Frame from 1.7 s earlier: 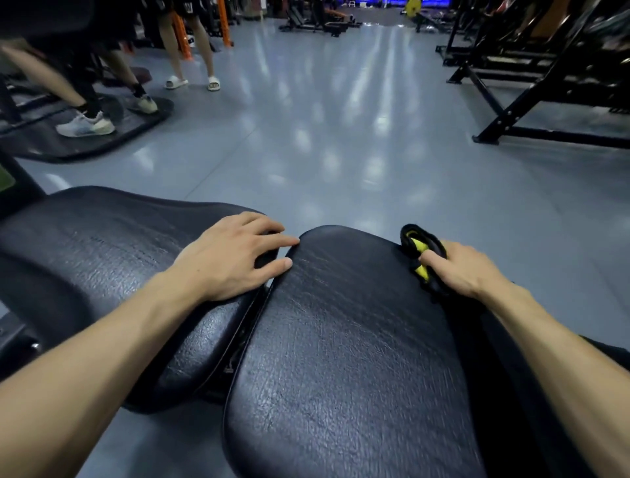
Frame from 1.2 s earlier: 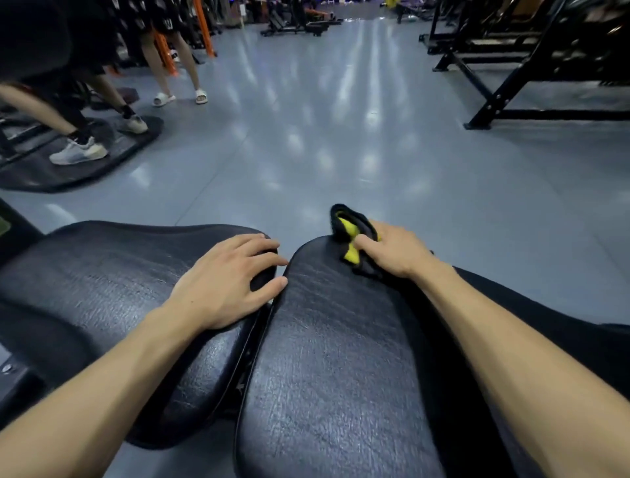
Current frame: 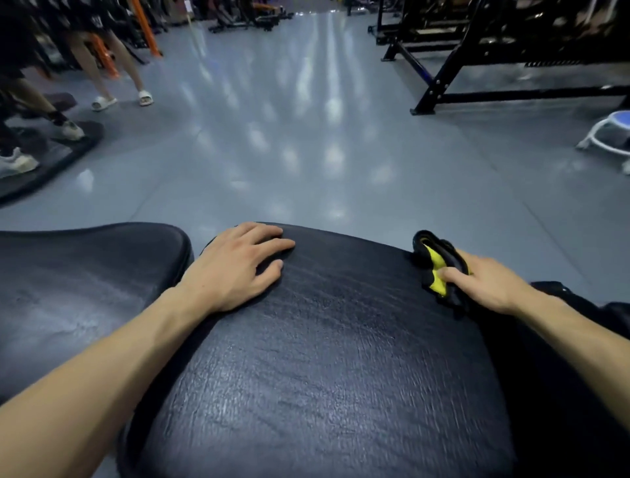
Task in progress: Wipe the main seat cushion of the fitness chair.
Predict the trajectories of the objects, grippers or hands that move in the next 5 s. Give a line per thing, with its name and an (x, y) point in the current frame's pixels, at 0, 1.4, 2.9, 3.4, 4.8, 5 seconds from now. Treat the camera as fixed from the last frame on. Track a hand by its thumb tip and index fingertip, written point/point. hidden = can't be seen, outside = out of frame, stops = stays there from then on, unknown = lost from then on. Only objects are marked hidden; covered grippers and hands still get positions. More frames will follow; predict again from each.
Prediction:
dark gray and yellow towel: (439, 268) (470, 283) (602, 304) outside outside outside
left hand: (280, 259)/(291, 241) (452, 310)/(453, 288) (492, 317)/(487, 303) (624, 353)/(625, 341) (623, 354)/(606, 333) (622, 355)/(608, 334)
right hand: (440, 271)/(443, 270) (479, 285)/(477, 277) (608, 310)/(602, 305) outside outside outside

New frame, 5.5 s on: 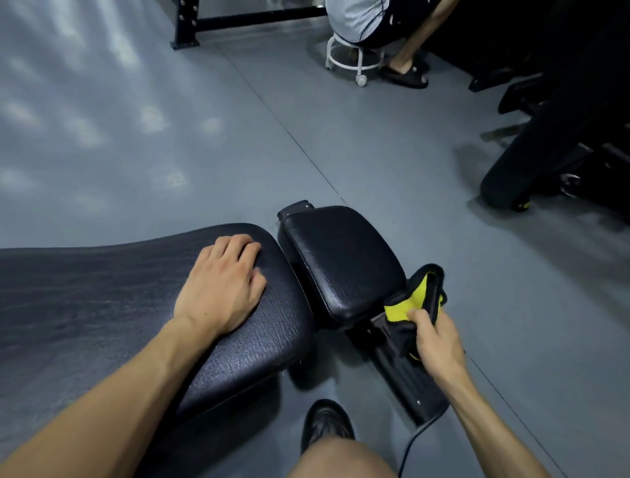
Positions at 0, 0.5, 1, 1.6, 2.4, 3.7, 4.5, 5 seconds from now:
dark gray and yellow towel: (415, 304) (341, 237) (317, 255) (333, 274) (235, 240) (121, 386) (24, 293) outside
left hand: (255, 272)/(251, 255) (254, 269)/(251, 254) (251, 269)/(252, 250) (249, 265)/(251, 251) (124, 353)/(127, 303) outside outside outside
right hand: (414, 311)/(415, 322) (327, 235)/(332, 206) (308, 267)/(299, 229) (327, 281)/(327, 241) (219, 249)/(213, 217) (144, 431)/(73, 382) (8, 315)/outside outside

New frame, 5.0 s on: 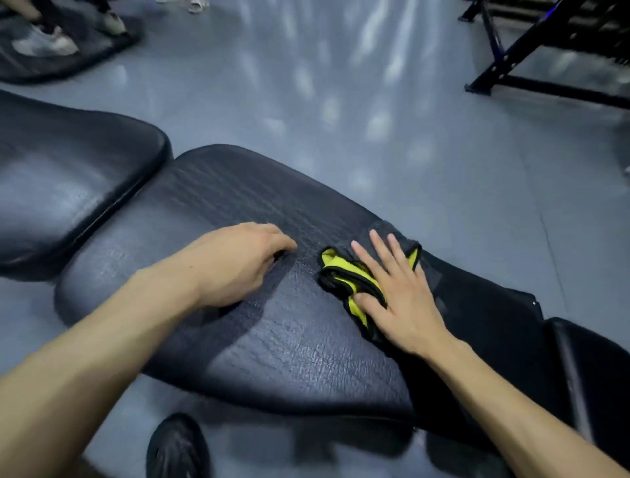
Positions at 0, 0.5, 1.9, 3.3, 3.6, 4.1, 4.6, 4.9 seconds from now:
dark gray and yellow towel: (372, 283) (342, 265) (214, 287) (191, 159) (89, 284) (80, 169) (7, 164) outside
left hand: (268, 256)/(296, 244) (204, 275)/(237, 259) (107, 228)/(152, 203) outside/(3, 217) outside/(11, 201) outside outside outside
right hand: (357, 292)/(358, 242) (323, 269)/(326, 223) (210, 304)/(188, 244) (170, 153)/(182, 131) (92, 320)/(42, 263) (57, 177)/(50, 135) outside outside

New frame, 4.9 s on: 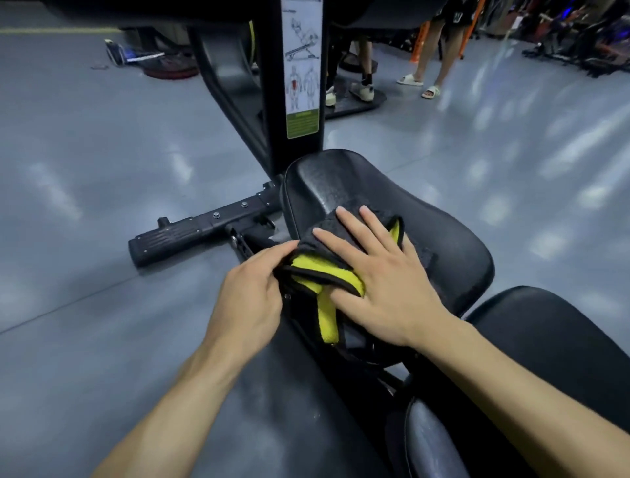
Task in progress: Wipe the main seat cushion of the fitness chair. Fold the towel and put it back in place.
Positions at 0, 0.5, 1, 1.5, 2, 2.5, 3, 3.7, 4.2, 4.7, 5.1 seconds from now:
dark gray and yellow towel: (345, 278) (336, 163) (311, 166) (339, 268) outside hidden hidden (243, 335) (212, 227) hidden hidden
left hand: (264, 276)/(296, 239) (236, 267)/(264, 219) (246, 254)/(275, 207) (296, 264)/(318, 240) unknown
right hand: (333, 289)/(317, 228) (313, 156)/(325, 136) (289, 160)/(291, 136) (345, 257)/(339, 237) (581, 398)/(482, 414) unknown

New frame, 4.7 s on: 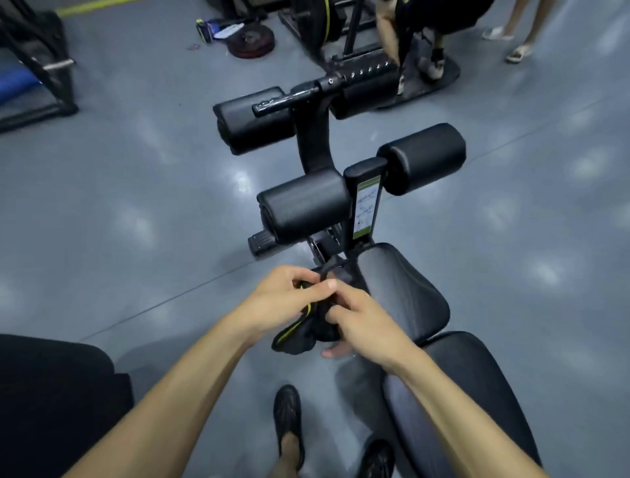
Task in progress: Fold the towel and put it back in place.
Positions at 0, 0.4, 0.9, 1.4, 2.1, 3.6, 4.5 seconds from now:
dark gray and yellow towel: (310, 315) (281, 303) (267, 289) (230, 257) (160, 194) (272, 83) (278, 107)
left hand: (343, 281)/(336, 291) (295, 256)/(287, 287) (279, 255)/(255, 279) (242, 236)/(211, 245) (183, 150)/(202, 122) (247, 69)/(253, 67) (263, 90)/(271, 95)
right hand: (332, 316)/(303, 294) (294, 272)/(293, 268) (287, 253)/(280, 253) (275, 232)/(258, 213) (183, 170)/(188, 152) (305, 60)/(317, 71) (283, 81)/(283, 80)

